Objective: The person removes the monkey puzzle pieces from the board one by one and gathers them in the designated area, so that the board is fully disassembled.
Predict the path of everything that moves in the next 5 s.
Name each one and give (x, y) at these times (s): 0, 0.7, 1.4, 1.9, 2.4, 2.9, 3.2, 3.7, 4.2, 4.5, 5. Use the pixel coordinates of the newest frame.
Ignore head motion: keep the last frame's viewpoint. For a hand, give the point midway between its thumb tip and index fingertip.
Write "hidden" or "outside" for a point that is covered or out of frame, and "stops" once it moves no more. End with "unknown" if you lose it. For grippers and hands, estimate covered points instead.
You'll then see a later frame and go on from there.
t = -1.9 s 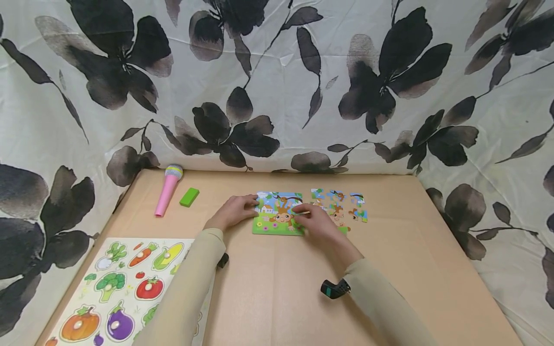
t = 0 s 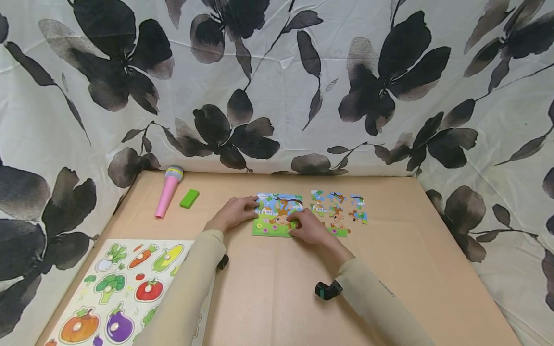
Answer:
green corner jigsaw piece: (293, 226) (293, 226) (293, 226) (293, 223) (291, 221) (291, 221) (293, 219) (321, 219) (357, 229) (363, 233) (361, 232)
right hand: (286, 228) (287, 228) (287, 228) (286, 227) (282, 223) (283, 222) (287, 219) (314, 219) (353, 228) (361, 232) (361, 230)

